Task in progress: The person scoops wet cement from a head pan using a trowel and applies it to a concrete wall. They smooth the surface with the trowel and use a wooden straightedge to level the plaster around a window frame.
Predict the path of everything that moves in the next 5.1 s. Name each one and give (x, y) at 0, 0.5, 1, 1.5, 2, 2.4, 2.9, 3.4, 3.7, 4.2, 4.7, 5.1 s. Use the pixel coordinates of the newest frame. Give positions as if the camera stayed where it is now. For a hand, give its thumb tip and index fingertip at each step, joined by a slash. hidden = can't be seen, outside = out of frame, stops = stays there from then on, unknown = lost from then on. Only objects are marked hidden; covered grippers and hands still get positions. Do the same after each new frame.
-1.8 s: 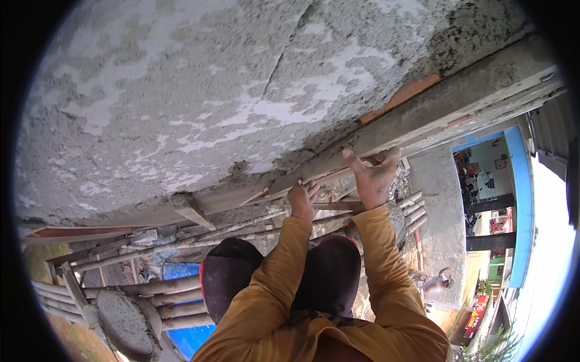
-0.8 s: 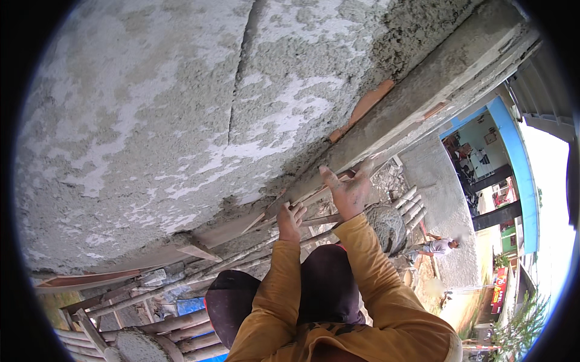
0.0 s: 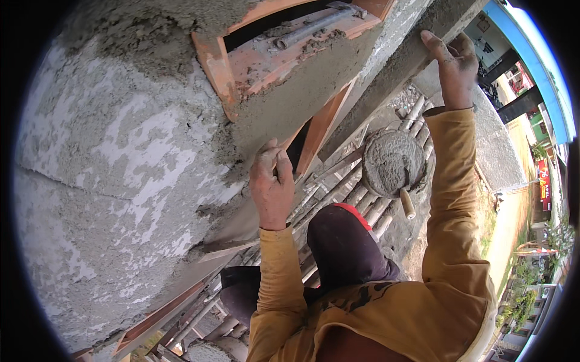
long wooden straightedge: (419, 47) (441, 45) (459, 43) (344, 54) (337, 49) (336, 44) (324, 66) (318, 77) (351, 90) (432, 109) (425, 105) (425, 108)
left hand: (282, 156)/(280, 154) (232, 154)/(231, 140) (305, 153)/(306, 157) (293, 163)/(312, 166) (279, 161)/(287, 149) (279, 160)/(284, 150) (268, 169)/(274, 159) (263, 179)/(268, 168) (286, 177)/(301, 172) (235, 141)/(220, 138) (238, 127)/(232, 135) (263, 114)/(260, 129)

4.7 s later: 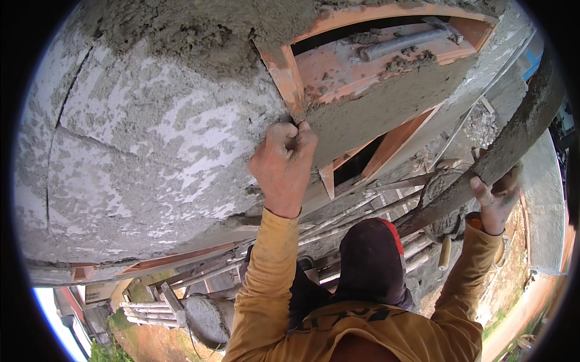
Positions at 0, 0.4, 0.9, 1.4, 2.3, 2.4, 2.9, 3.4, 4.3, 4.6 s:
long wooden straightedge: (494, 163) (494, 165) (484, 169) (492, 160) (424, 85) (428, 77) (423, 93) (410, 93) (338, 131) (250, 191)
left hand: (302, 129)/(293, 136) (331, 123)/(323, 137) (435, 201)/(443, 160) (457, 229)/(460, 174) (351, 167)/(368, 174) (357, 163)/(374, 168) (352, 163)/(362, 155) (341, 165)/(351, 159) (355, 181)/(327, 167) (300, 212)/(263, 198)
right hand: (478, 178)/(501, 147) (469, 185)/(498, 153) (467, 185)/(492, 148) (477, 195)/(482, 151) (381, 99)/(418, 83) (388, 89)/(416, 80) (365, 119)/(394, 107) (341, 135)/(374, 117) (363, 196)/(370, 166) (436, 24)/(455, 31)

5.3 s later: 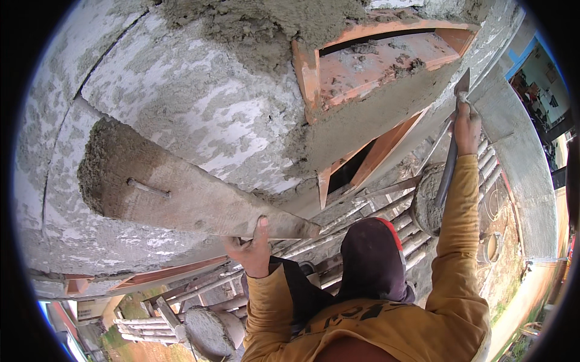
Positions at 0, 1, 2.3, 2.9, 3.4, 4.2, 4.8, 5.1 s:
long wooden straightedge: (222, 208) (204, 241) (201, 245) (200, 245) (200, 241) (281, 198) (388, 139) (387, 133)
metal scraper with grey pipe handle: (456, 140) (355, 151) (347, 158) (342, 158) (371, 171) (398, 238) hidden hidden
left hand: (264, 220)/(235, 214) (232, 242)/(203, 241) (228, 245)/(200, 244) (228, 245)/(202, 244) (233, 242)/(207, 240) (309, 220)/(287, 205) (347, 186)/(349, 185) (341, 189)/(364, 195)
right hand: (457, 102)/(454, 104) (356, 157)/(350, 157) (356, 160)/(347, 168) (346, 154)/(344, 168) (372, 172)/(365, 178) (396, 236)/(401, 234) (393, 116)/(413, 102) (401, 81)/(414, 86)

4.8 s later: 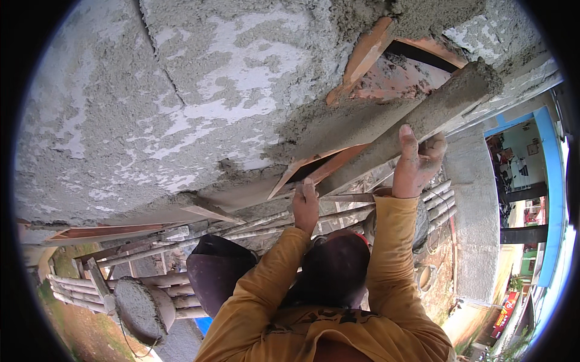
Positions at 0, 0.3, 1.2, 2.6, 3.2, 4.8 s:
long wooden straightedge: (381, 149) (372, 144) (369, 131) (353, 133) (357, 132) (529, 215)
left hand: (320, 183)/(319, 183) (307, 185)/(324, 196) (308, 164)/(320, 159) (293, 171)/(302, 163) (286, 176)/(294, 170) (368, 142)/(370, 127)
right hand: (404, 130)/(423, 126) (425, 103)/(432, 112) (421, 103)/(434, 97) (368, 118)/(397, 107) (345, 147)/(386, 123) unknown

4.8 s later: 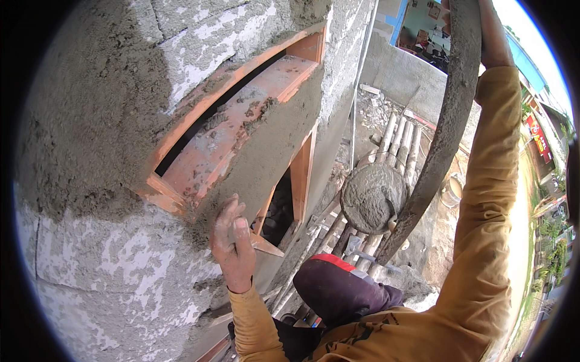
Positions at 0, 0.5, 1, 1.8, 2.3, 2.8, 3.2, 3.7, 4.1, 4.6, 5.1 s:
long wooden straightedge: (456, 100) (449, 81) (444, 71) (389, 49) (395, 68) (385, 65) stops
wooden-handled trowel: (393, 224) (393, 224) (393, 224) (393, 224) (393, 224) (393, 224) (393, 224) (406, 198) (392, 206) hidden hidden
left hand: (236, 218)/(235, 199) (230, 215)/(227, 198) (226, 219)/(224, 204) (250, 218)/(245, 207) (243, 207)/(228, 189) (244, 196)/(227, 172) (253, 200)/(230, 177) (266, 250)/(249, 236) (205, 284)/(188, 280) (163, 315)/(139, 329) (155, 325)/(133, 340)

